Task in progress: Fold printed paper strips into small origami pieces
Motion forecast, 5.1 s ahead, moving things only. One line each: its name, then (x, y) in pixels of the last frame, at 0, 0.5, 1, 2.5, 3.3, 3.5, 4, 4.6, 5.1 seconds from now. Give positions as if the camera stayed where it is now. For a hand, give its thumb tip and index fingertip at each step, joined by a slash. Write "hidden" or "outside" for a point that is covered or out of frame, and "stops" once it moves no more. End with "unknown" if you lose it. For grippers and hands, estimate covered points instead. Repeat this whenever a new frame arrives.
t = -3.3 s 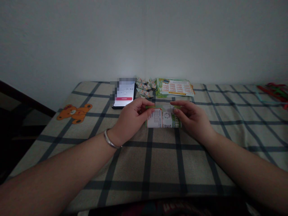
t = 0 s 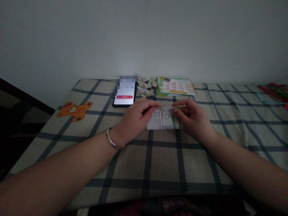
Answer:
left hand: (153, 108)/(160, 106) (156, 110)/(158, 104) (156, 111)/(159, 104) (152, 113)/(156, 109) (153, 118)/(156, 119) (153, 120)/(156, 119) (150, 125)/(158, 123) (149, 131)/(159, 127) (148, 132)/(157, 130)
right hand: (172, 111)/(172, 108) (173, 110)/(176, 108) (175, 109)/(177, 107) (170, 112)/(168, 112) (168, 119)/(164, 117) (167, 120)/(165, 119) (167, 121)/(166, 120) (170, 127)/(162, 128) (168, 130)/(161, 130)

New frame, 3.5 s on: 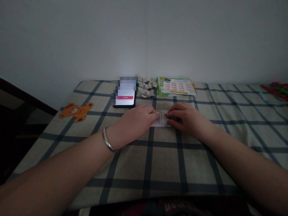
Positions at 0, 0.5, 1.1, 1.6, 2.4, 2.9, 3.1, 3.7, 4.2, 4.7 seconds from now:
left hand: (153, 120)/(157, 120) (151, 126)/(159, 123) (150, 132)/(159, 128) (148, 133)/(158, 130) (147, 130)/(156, 130) unknown
right hand: (168, 121)/(165, 119) (167, 121)/(167, 120) (170, 127)/(163, 128) (168, 130)/(162, 130) (178, 132)/(168, 131) (185, 131)/(175, 133) (187, 131)/(177, 134) (176, 132)/(170, 133) (172, 131)/(165, 131) (177, 130)/(168, 133)

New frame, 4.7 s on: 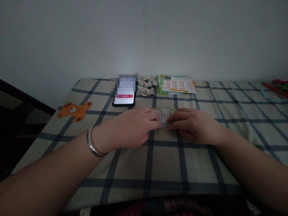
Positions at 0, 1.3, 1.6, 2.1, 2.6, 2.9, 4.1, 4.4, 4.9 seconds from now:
right hand: (178, 129)/(169, 131) (185, 128)/(180, 132) (178, 131)/(169, 123) (177, 129)/(167, 121) (178, 130)/(173, 130) (179, 131)/(173, 131) (181, 133)/(176, 132) (180, 130)/(178, 130) (174, 126)/(173, 125)

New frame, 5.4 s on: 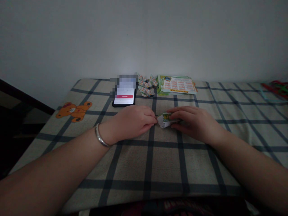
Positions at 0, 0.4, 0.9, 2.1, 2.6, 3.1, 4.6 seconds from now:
left hand: (153, 124)/(158, 124) (152, 124)/(158, 123) (151, 120)/(154, 122) (151, 123)/(157, 121) (152, 124)/(157, 121) (153, 126)/(158, 122) (156, 131)/(163, 121)
right hand: (173, 126)/(170, 121) (171, 125)/(162, 120) (171, 122)/(161, 118) (169, 122)/(159, 116) (169, 121)/(165, 115) (171, 121)/(168, 116) (172, 121)/(169, 114)

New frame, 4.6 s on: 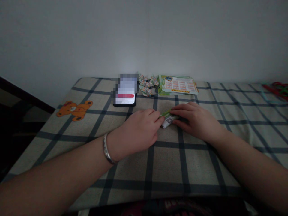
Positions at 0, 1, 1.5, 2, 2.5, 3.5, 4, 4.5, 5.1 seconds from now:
left hand: (157, 131)/(164, 121) (156, 133)/(162, 121) (157, 132)/(162, 122) (157, 134)/(161, 125) (154, 144)/(164, 128) (155, 144)/(164, 131) (158, 145)/(163, 136) (160, 145)/(163, 138) (160, 142)/(163, 138)
right hand: (174, 121)/(170, 114) (176, 114)/(172, 114) (175, 118)/(171, 118) (173, 128)/(166, 128) (173, 133)/(166, 130) (177, 133)/(167, 132) (178, 130)/(171, 130) (183, 127)/(174, 128) (170, 124)/(167, 106)

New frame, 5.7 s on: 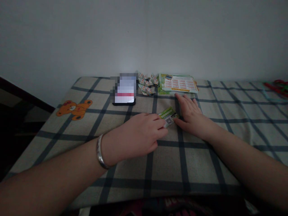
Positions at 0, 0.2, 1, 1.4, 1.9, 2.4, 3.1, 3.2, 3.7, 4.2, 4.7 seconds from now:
left hand: (158, 140)/(161, 137) (158, 140)/(161, 137) (157, 134)/(160, 134) (155, 121)/(162, 119) (156, 121)/(162, 114) (159, 120)/(161, 119) (154, 114)/(160, 110) (154, 114)/(159, 110) (156, 117)/(159, 116) (159, 126)/(162, 126) (159, 127)/(165, 127)
right hand: (175, 118)/(175, 94) (178, 117)/(177, 93) (182, 113)/(174, 99) (172, 121)/(165, 105) (175, 117)/(168, 110) (177, 116)/(174, 116) (175, 122)/(172, 123) (173, 126)/(171, 124) (175, 127)/(169, 127) (179, 122)/(174, 124) (175, 116)/(174, 118)

